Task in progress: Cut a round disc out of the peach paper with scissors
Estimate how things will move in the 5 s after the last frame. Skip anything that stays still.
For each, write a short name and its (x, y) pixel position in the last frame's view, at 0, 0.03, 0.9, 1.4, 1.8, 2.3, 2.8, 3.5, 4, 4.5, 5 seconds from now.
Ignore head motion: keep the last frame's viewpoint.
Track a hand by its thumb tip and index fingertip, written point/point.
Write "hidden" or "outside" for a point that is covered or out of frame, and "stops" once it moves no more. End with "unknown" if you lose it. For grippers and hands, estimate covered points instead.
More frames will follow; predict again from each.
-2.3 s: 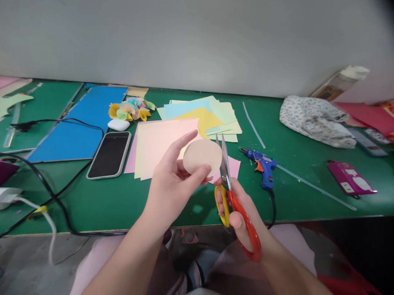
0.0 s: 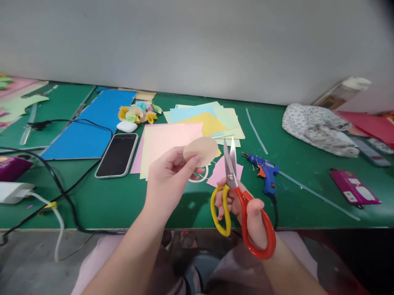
peach paper disc: (201, 152) (201, 151) (232, 183) (209, 166) (208, 163) (216, 169) stops
scissors with red and yellow handles: (235, 188) (235, 188) (260, 180) (242, 183) (244, 182) (240, 194) stops
left hand: (204, 156)/(196, 155) (204, 156)/(196, 155) (223, 169)/(224, 160) (214, 159)/(210, 167) (216, 159)/(208, 162) (220, 166)/(218, 170) (219, 168)/(217, 169) (216, 167)/(214, 174) (214, 169)/(214, 170) (215, 167)/(214, 172) (216, 169)/(213, 180)
right hand: (258, 199)/(219, 187) (258, 196)/(219, 187) (235, 185)/(238, 174) (243, 195)/(225, 174) (241, 181)/(229, 174) (239, 233)/(222, 176) (239, 228)/(221, 178) (241, 232)/(221, 180) (240, 229)/(221, 180) (236, 222)/(219, 181) (237, 236)/(220, 180)

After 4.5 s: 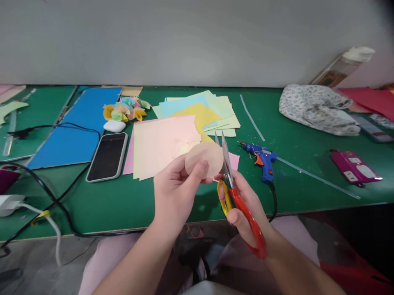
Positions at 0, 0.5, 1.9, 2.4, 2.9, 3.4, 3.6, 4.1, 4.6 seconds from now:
peach paper disc: (204, 161) (204, 162) (203, 162) (201, 160) (199, 159) (196, 158) (193, 157) (191, 157) (188, 156)
left hand: (205, 160)/(205, 166) (206, 162)/(203, 174) (206, 160)/(204, 161) (203, 158)/(202, 155) (202, 155)/(196, 147) (199, 155)/(188, 139) (196, 154)/(185, 137) (193, 152)/(183, 134) (192, 150)/(179, 133)
right hand: (227, 217)/(212, 174) (230, 231)/(214, 173) (229, 217)/(212, 175) (229, 219)/(212, 175) (228, 218)/(212, 175) (226, 219)/(210, 176) (225, 220)/(210, 178) (223, 221)/(210, 180) (223, 223)/(208, 181)

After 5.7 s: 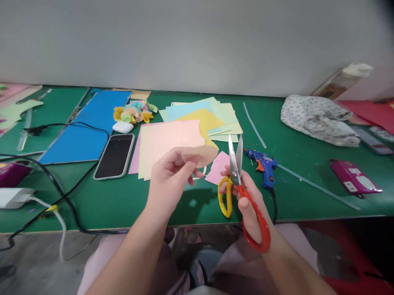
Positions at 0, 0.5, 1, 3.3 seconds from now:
peach paper disc: (199, 156) (204, 160) (205, 161) (223, 169)
scissors with red and yellow handles: (237, 184) (236, 181) (237, 183) (259, 178)
left hand: (198, 159)/(198, 156) (185, 170)/(202, 160) (207, 160)/(198, 144) (228, 169)/(220, 162)
right hand: (240, 200)/(224, 169) (226, 187)/(224, 165) (220, 189)/(221, 173) (236, 179)/(244, 165)

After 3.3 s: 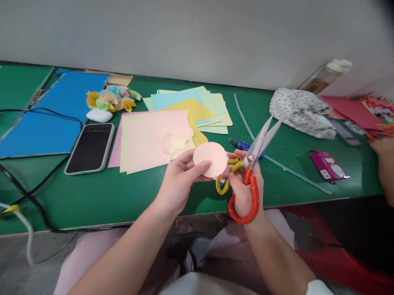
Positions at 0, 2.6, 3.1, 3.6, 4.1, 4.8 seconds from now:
peach paper disc: (210, 160) (218, 174) (219, 171) (211, 164) (199, 151) (201, 151)
scissors with red and yellow handles: (246, 168) (240, 168) (246, 167) (242, 169) (227, 175) (235, 170)
left hand: (215, 159)/(208, 153) (221, 175)/(220, 180) (190, 148)/(191, 159) (219, 159)/(213, 166) (210, 151)/(204, 163) (212, 162)/(200, 148)
right hand: (223, 170)/(232, 156) (221, 170)/(226, 158) (223, 172)/(229, 155) (224, 171)/(229, 158) (217, 190)/(214, 164) (214, 173)/(225, 155)

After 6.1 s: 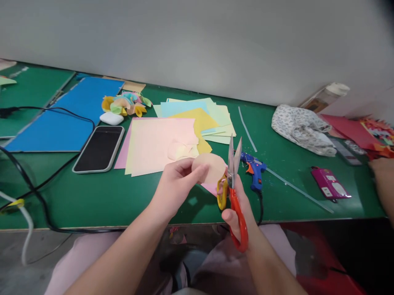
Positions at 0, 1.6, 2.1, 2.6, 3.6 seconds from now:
peach paper disc: (209, 170) (203, 162) (202, 162) stops
scissors with red and yellow handles: (231, 187) hidden hidden hidden (222, 191)
left hand: (211, 166)/(202, 181) (209, 161)/(205, 171) (207, 161)/(206, 171) (208, 162)/(205, 171) (201, 163)/(202, 173)

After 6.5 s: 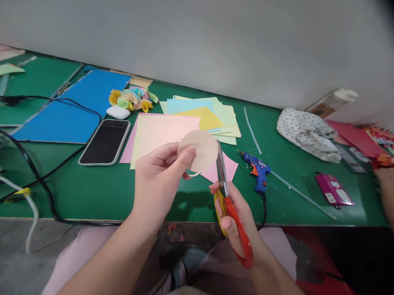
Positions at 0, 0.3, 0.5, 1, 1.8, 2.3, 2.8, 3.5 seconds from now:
peach paper disc: (198, 152) (196, 151) (195, 151) (192, 149) (190, 148) (189, 148) (194, 152) (203, 158)
left hand: (193, 147)/(189, 162) (190, 147)/(186, 157) (189, 146)/(185, 153) (185, 143)/(181, 148) (183, 140)/(181, 144) (183, 139)/(181, 141) (187, 144)/(184, 145) (196, 151)/(195, 154)

